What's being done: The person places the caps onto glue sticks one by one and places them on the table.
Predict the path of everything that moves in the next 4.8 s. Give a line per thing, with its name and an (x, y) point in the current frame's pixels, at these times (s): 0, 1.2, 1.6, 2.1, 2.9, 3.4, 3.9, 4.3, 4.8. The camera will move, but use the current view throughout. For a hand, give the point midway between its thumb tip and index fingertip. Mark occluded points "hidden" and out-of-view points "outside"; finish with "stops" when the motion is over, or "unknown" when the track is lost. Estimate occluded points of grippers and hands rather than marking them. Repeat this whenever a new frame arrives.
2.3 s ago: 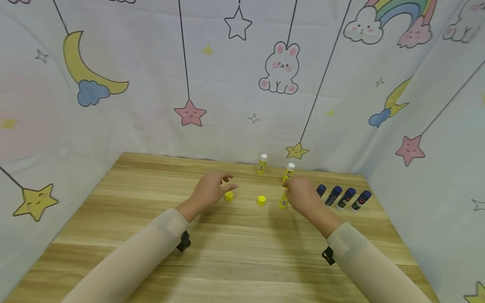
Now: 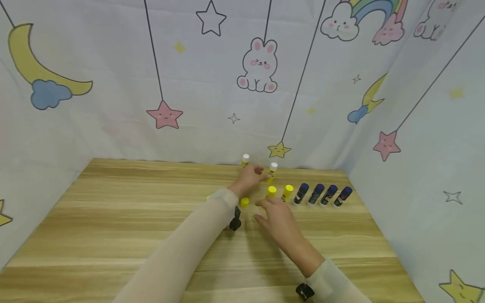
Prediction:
yellow glue stick: (271, 173) (268, 173) (264, 172) (257, 172) (238, 179) (225, 183) (221, 188) (217, 189) (216, 193)
left hand: (262, 172) (266, 171) (262, 169) (257, 168) (237, 175) (226, 180) (222, 184) (220, 186) (219, 188)
right hand: (251, 209) (254, 215) (253, 214) (246, 212) (243, 203) (237, 199) stops

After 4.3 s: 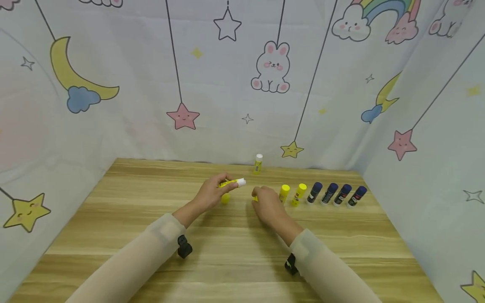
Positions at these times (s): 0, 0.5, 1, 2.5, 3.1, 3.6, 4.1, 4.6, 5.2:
yellow glue stick: (233, 183) (231, 186) (231, 187) (236, 191) (236, 191) (238, 192) (241, 193) (241, 192) (246, 191)
yellow glue stick cap: (255, 199) (253, 198) (252, 196) (250, 191) (248, 191) (250, 192) (251, 193) (252, 192) (258, 189)
left hand: (234, 184) (233, 186) (232, 187) (234, 193) (235, 194) (237, 195) (239, 196) stops
right hand: (248, 199) (248, 196) (247, 194) (244, 190) (242, 190) (244, 191) (246, 192) (247, 191) (253, 188)

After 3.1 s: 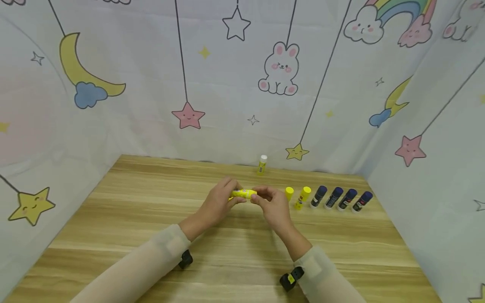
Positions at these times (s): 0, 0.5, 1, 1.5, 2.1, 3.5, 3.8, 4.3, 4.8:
yellow glue stick: (240, 194) (242, 194) (245, 195) (246, 194) (251, 193) (276, 197) (276, 198) (275, 198) (278, 194)
left hand: (239, 196) (241, 198) (244, 198) (244, 197) (244, 194) (230, 176) (234, 174) (232, 179) (244, 173)
right hand: (247, 192) (248, 194) (251, 194) (251, 193) (257, 190) (271, 187) (271, 189) (269, 188) (263, 195)

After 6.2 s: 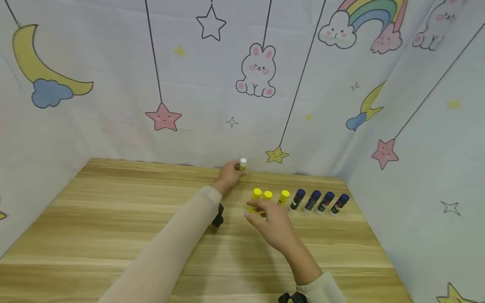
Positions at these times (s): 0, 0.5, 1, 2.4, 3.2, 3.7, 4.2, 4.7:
yellow glue stick: (242, 167) (240, 170) (237, 166) (195, 184) (189, 192) (183, 194) (178, 195) (178, 196)
left hand: (241, 168) (239, 169) (236, 166) (198, 183) (189, 190) (184, 193) (180, 194) (180, 195)
right hand: (241, 207) (235, 210) (235, 211) (222, 200) (203, 201) (199, 200) (199, 197) (200, 195)

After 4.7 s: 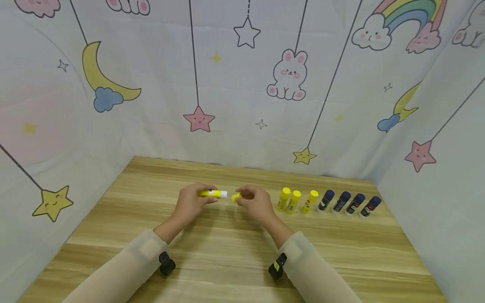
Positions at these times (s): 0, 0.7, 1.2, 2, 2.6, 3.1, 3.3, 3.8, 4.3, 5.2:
yellow glue stick: (213, 194) (215, 195) (217, 197) (221, 199) (223, 200) (225, 202) (226, 201) (229, 199) (232, 201) (258, 198)
yellow glue stick cap: (236, 197) (238, 197) (235, 199) (236, 199) (236, 202) (238, 203) (238, 202) (242, 200) (244, 198) (264, 189)
left hand: (213, 193) (216, 195) (217, 196) (223, 199) (224, 200) (226, 201) (227, 201) (230, 199) (232, 200) (227, 201)
right hand: (232, 194) (233, 195) (231, 196) (233, 197) (233, 200) (234, 201) (235, 201) (238, 199) (238, 194) (255, 188)

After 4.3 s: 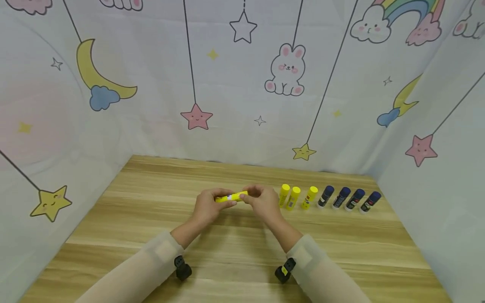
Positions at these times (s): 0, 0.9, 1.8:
yellow glue stick: (231, 198) (258, 195) (268, 195)
yellow glue stick cap: (243, 195) (263, 186) (270, 187)
left hand: (231, 197) (226, 198) (221, 200)
right hand: (237, 192) (254, 185) (263, 184)

